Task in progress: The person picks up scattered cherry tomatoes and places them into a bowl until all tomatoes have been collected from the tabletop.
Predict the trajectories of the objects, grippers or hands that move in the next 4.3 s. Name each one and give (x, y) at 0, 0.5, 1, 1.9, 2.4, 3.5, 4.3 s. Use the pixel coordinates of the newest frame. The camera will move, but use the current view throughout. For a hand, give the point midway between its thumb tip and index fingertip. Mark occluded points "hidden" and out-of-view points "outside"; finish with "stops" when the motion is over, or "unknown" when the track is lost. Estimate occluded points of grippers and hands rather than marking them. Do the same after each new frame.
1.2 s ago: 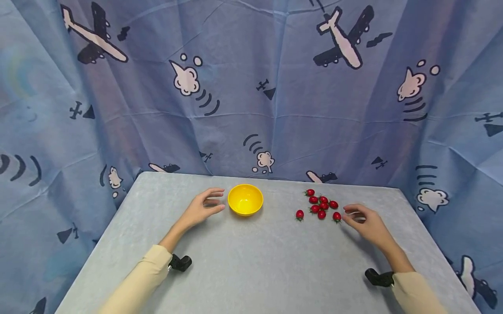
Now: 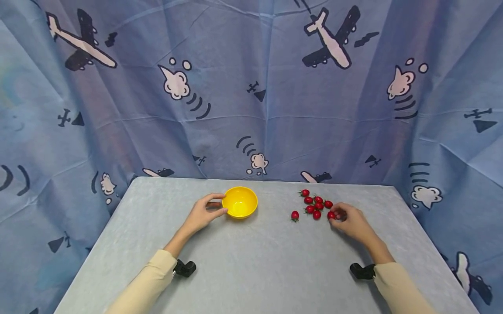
red cherry tomato: (332, 215) (335, 213) (333, 205) (306, 201) (289, 198) (260, 199) (241, 209)
right hand: (338, 216) (341, 214) (340, 205) (314, 202) (297, 200) (269, 199) (263, 202)

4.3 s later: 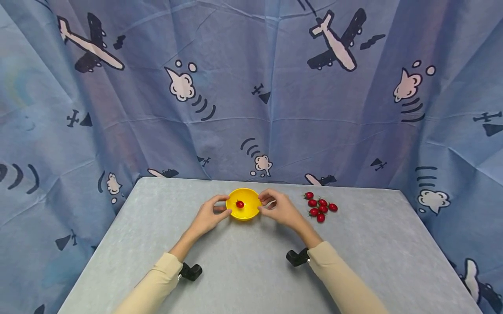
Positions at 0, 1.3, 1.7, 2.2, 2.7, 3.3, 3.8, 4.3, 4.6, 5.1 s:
red cherry tomato: (333, 208) (333, 208) (333, 208) (333, 208) (333, 208) (336, 203) (329, 200) (307, 197) (290, 197) (271, 199)
right hand: (267, 204) (334, 209) (346, 210) (339, 206) (340, 208) (343, 204) (336, 200) (314, 197) (297, 197) (280, 199)

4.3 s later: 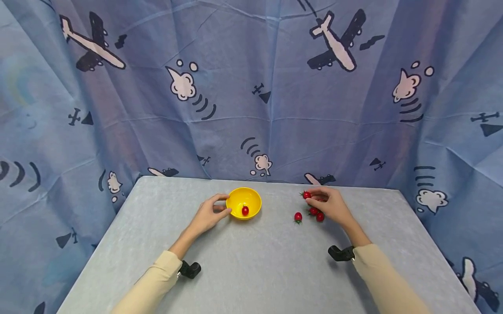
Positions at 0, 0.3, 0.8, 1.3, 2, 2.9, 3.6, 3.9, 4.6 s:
red cherry tomato: (307, 196) (289, 196) (271, 198) (262, 199) (248, 208) stops
right hand: (314, 196) (297, 197) (280, 198) (269, 200) (270, 198) (321, 201) (335, 215) (331, 217) (327, 217)

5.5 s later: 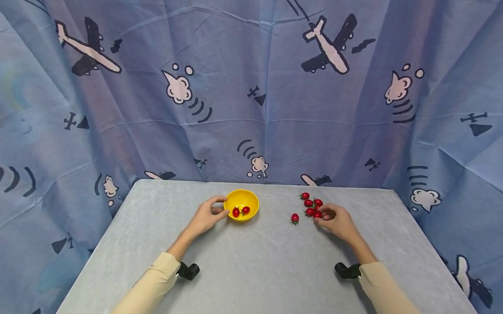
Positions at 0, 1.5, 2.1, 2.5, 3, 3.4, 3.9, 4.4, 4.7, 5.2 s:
red cherry tomato: (317, 215) (298, 200) (280, 199) (272, 199) (264, 200) (257, 201) (253, 204) (247, 212) stops
right hand: (324, 216) (305, 200) (288, 200) (280, 199) (271, 201) (264, 201) (262, 202) (277, 200) (298, 200) (322, 201)

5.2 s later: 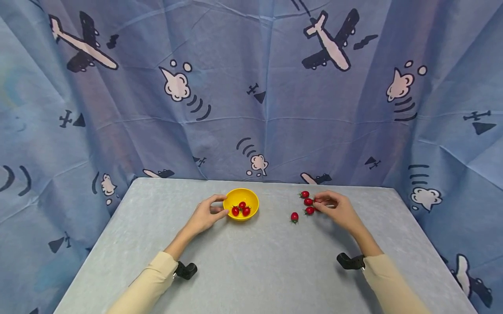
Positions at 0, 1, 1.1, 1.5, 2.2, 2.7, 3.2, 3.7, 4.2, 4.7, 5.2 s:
red cherry tomato: (318, 208) (318, 208) (318, 208) (318, 208) (318, 208) (318, 208) (321, 205) (321, 201) (309, 197) (295, 197) (284, 197)
right hand: (322, 200) (333, 207) (332, 207) (327, 206) (325, 208) (326, 207) (329, 205) (329, 201) (317, 198) (303, 197) (292, 197)

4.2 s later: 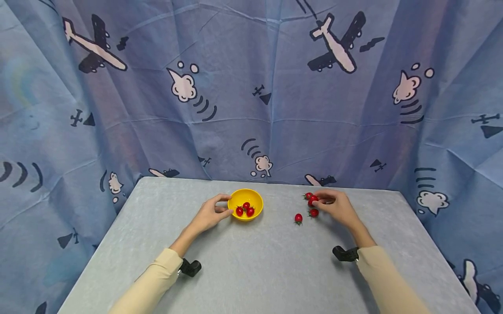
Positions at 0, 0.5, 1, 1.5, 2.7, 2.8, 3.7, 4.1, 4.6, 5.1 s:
red cherry tomato: (314, 199) (299, 198) (288, 198) (276, 199) (255, 207) stops
right hand: (321, 200) (307, 198) (296, 198) (285, 200) (268, 202) (269, 201) (299, 202) (315, 202) (330, 208) (329, 212)

